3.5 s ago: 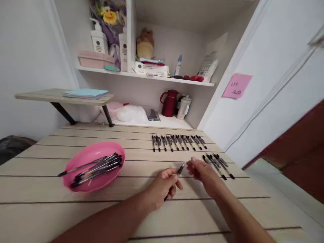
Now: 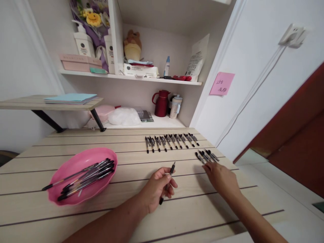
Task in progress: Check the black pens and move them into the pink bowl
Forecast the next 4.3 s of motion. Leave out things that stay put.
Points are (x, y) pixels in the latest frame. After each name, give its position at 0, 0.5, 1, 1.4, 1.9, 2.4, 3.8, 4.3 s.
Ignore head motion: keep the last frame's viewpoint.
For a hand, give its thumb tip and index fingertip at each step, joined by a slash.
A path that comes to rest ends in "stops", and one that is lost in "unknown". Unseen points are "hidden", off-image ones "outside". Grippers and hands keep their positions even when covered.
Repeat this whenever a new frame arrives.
black pen: (168, 183) (183, 167) (200, 161) (201, 162) stops
left hand: (172, 175)/(173, 174) (170, 173)/(168, 165) (173, 178)/(175, 173) (173, 178)/(175, 174) (173, 178)/(175, 175) (177, 180)/(178, 176) unknown
right hand: (204, 167)/(206, 173) (190, 178)/(188, 180) (205, 168)/(206, 173) (206, 169)/(208, 174) (209, 173)/(212, 175) (207, 171)/(210, 173) (182, 194)/(183, 200) (179, 189)/(180, 195)

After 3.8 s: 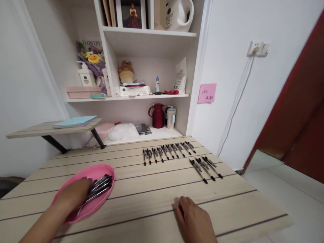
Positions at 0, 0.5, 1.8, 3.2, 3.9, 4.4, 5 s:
black pen: hidden (116, 187) (160, 200) (159, 204) stops
clear and black pen cap: hidden (129, 167) (175, 170) (188, 166) (184, 167) stops
right hand: (178, 205)/(180, 212) (174, 199)/(175, 206) (175, 165)/(175, 171) (191, 170)/(196, 172) (180, 170)/(187, 179) (165, 181)/(167, 187) (166, 180)/(166, 187)

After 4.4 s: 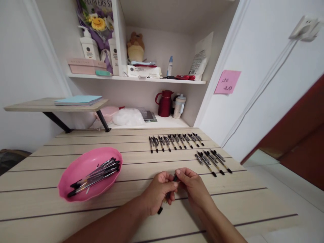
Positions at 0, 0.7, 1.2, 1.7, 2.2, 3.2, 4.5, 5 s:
left hand: (178, 185)/(173, 182) (176, 178)/(175, 182) (176, 178)/(175, 182) (176, 178)/(175, 183) (176, 179)/(175, 183) (176, 180)/(177, 185) (176, 182)/(177, 185) (176, 179)/(175, 181)
right hand: (177, 170)/(178, 176) (179, 170)/(177, 176) (180, 169)/(176, 172) (179, 170)/(176, 174) (183, 166)/(180, 165) (208, 180)/(207, 182) (207, 166)/(209, 170) (200, 170)/(203, 177)

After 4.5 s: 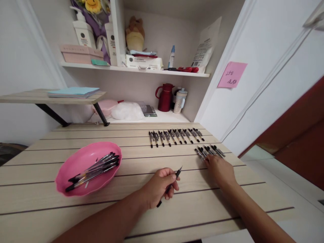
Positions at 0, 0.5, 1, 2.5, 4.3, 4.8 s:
black pen: (169, 187) (171, 185) (182, 167) (200, 162) stops
clear and black pen cap: hidden hidden hidden hidden (172, 160) (186, 154)
left hand: (176, 176)/(177, 180) (176, 174)/(175, 175) (170, 166)/(170, 162) (171, 162)/(170, 159) (172, 173)/(174, 168) (174, 177)/(176, 173)
right hand: (206, 161)/(208, 164) (200, 165)/(203, 171) (189, 177)/(187, 180) (190, 187)/(189, 192) unknown

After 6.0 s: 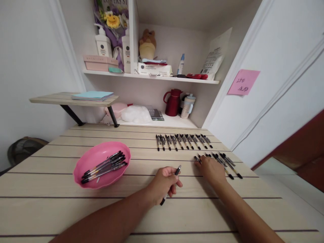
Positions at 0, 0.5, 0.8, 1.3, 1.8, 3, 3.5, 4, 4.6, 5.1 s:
black pen: (171, 186) (172, 187) (171, 187) (171, 187) (171, 187) (171, 186) (171, 186) (171, 186) (176, 181) (197, 166)
left hand: (179, 178)/(180, 175) (182, 180)/(180, 179) (181, 177)/(179, 180) (180, 174)/(181, 180) (179, 174)/(181, 180) (178, 176)/(182, 180) (178, 175)/(182, 180) (178, 176)/(182, 181) (177, 169)/(176, 168) (176, 167)/(178, 167)
right hand: (198, 163)/(202, 165) (181, 164)/(185, 173) (181, 166)/(182, 172) (182, 165)/(179, 169) (181, 166)/(179, 169) (202, 162)/(203, 162) (208, 172)/(206, 170) (205, 170)/(204, 167) (184, 185)/(186, 192) (202, 176)/(202, 180)

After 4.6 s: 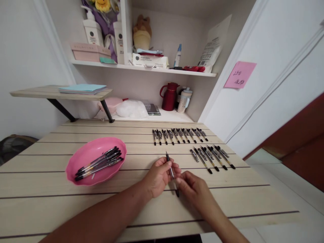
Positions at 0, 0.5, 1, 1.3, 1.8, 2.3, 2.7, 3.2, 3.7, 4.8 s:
black pen: (172, 174) (192, 159) (194, 160) (195, 160) (189, 159) stops
black pen: hidden hidden hidden hidden hidden hidden (98, 156) (160, 167) (170, 176) (168, 181)
clear and black pen cap: hidden hidden hidden hidden hidden hidden (107, 147) (170, 156) (183, 158) (186, 151)
left hand: (173, 163)/(172, 162) (172, 161)/(174, 161) (175, 164)/(176, 165) (175, 164)/(176, 165) (169, 155)/(170, 152) (96, 158)/(96, 162) (96, 157)/(99, 156) (167, 164)/(163, 167) (175, 174)/(175, 174) (174, 174)/(176, 171)
right hand: (180, 178)/(182, 184) (198, 168)/(198, 171) (198, 166)/(199, 170) (198, 167)/(200, 170) (176, 182)/(176, 187) (176, 183)/(176, 186) (177, 183)/(176, 186) (172, 161)/(168, 164) (184, 156)/(178, 158) (187, 157)/(187, 159)

